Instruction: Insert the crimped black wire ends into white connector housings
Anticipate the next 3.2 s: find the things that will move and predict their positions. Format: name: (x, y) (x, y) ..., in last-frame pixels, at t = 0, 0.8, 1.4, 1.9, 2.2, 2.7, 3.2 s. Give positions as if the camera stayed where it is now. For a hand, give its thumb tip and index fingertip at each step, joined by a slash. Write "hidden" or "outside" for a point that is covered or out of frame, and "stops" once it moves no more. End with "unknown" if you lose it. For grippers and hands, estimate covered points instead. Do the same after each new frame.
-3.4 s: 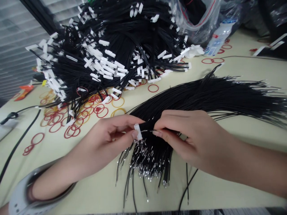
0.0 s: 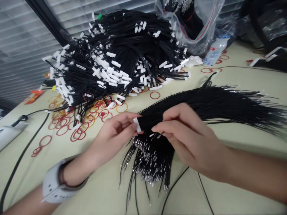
white connector housing with black wires: (137, 125) (139, 128) (141, 129) (140, 128) (140, 129) (141, 130) (146, 139)
small bunch of crimped black wires: (159, 134) (157, 133) (160, 135) (159, 140) (156, 134) (155, 132) (153, 138)
left hand: (138, 125)/(144, 120) (140, 127)/(146, 121) (142, 130)/(148, 123) (141, 128)/(147, 122) (142, 128)/(148, 122) (142, 130)/(148, 122) (146, 139)/(153, 131)
right hand: (166, 126)/(156, 130) (161, 136)/(150, 126) (159, 135)/(155, 137) (165, 133)/(153, 135) (161, 131)/(149, 124) (166, 131)/(157, 134) (164, 135)/(157, 142)

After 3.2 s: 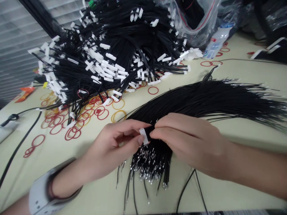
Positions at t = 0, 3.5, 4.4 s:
white connector housing with black wires: (144, 136) (137, 125) (137, 126)
left hand: (143, 136)/(151, 129) (139, 123)/(143, 117) (141, 123)/(143, 118)
right hand: (163, 132)/(155, 140) (203, 145)/(186, 150) (191, 144)/(188, 148)

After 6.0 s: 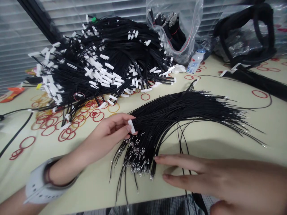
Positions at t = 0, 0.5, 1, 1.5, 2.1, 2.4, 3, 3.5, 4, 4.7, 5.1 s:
white connector housing with black wires: (131, 127) (131, 126) (131, 126) (128, 125) (129, 126) (129, 127) (129, 128) (129, 130) (129, 134) (128, 138) (130, 141)
small bunch of crimped black wires: (153, 168) (154, 167) (184, 186) (141, 126) (147, 129) (147, 129) (148, 128) (146, 134) (144, 135) (143, 140) (141, 145)
left hand: (134, 125)/(137, 121) (133, 125)/(138, 121) (134, 125)/(137, 121) (131, 126)/(136, 122) (131, 126)/(136, 121) (131, 127)/(136, 122) (131, 128)/(136, 123) (131, 127)/(136, 122) (132, 132)/(138, 128) (131, 136)/(138, 132) (132, 141)/(139, 134)
right hand: (207, 206)/(165, 180) (219, 190)/(181, 196) (187, 190)/(184, 197) (145, 127)/(148, 135) (152, 128)/(159, 136) (154, 130)/(158, 137) (158, 128)/(160, 135) (155, 128)/(156, 138) (154, 129)/(171, 143) (160, 150)/(160, 159) (154, 144)/(152, 152)

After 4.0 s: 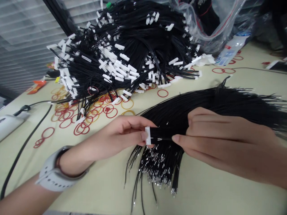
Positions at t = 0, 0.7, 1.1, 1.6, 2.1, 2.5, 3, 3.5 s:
white connector housing with black wires: (148, 136) (147, 141) (149, 145) (150, 145) (151, 147) (151, 149) stops
small bunch of crimped black wires: (168, 139) (168, 146) (163, 151) (165, 150) (164, 153) (163, 154) (164, 156) (164, 158)
left hand: (151, 133)/(160, 130) (150, 139)/(160, 134) (151, 144)/(161, 138) (152, 144)/(160, 138) (153, 146)/(163, 141) (154, 150)/(165, 143) stops
right hand: (183, 135)/(209, 156) (194, 165)/(190, 174) (188, 156)/(177, 161) (196, 155)/(191, 177) (194, 154)/(190, 175) (191, 157)/(189, 175) (186, 153)/(192, 175) (173, 183)/(181, 180)

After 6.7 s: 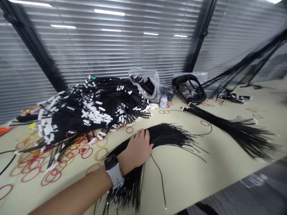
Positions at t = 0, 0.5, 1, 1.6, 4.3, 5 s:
white connector housing with black wires: hidden hidden hidden hidden (183, 92) (93, 141)
left hand: (151, 142)/(149, 131) (158, 145)/(148, 127) (150, 194)/(150, 189) (133, 197)/(140, 185) (119, 104)/(118, 102) (101, 140)/(104, 139)

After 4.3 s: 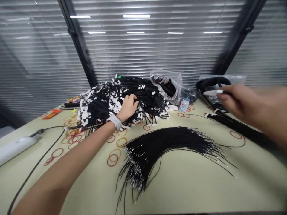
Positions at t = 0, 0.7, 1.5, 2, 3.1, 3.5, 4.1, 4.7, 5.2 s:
white connector housing with black wires: (213, 93) (117, 129) (123, 137) (125, 139) (126, 146) stops
small bunch of crimped black wires: hidden hidden hidden (136, 148) (133, 143) (133, 143) (133, 143) (132, 146) (133, 145)
left hand: (141, 100)/(140, 98) (123, 129)/(125, 129) (127, 139)/(128, 136) (127, 142)/(128, 141) (128, 147)/(130, 142) (128, 148)/(130, 143) (128, 148)/(130, 143) (127, 150)/(130, 146) (127, 150)/(131, 145)
right hand: (217, 103)/(209, 98) (140, 130)/(135, 121) (147, 161)/(139, 146) (140, 148)/(141, 152) (136, 141)/(138, 148) (136, 143)/(139, 149) (136, 142)/(138, 148) (136, 145)/(137, 150) (137, 144)/(139, 150)

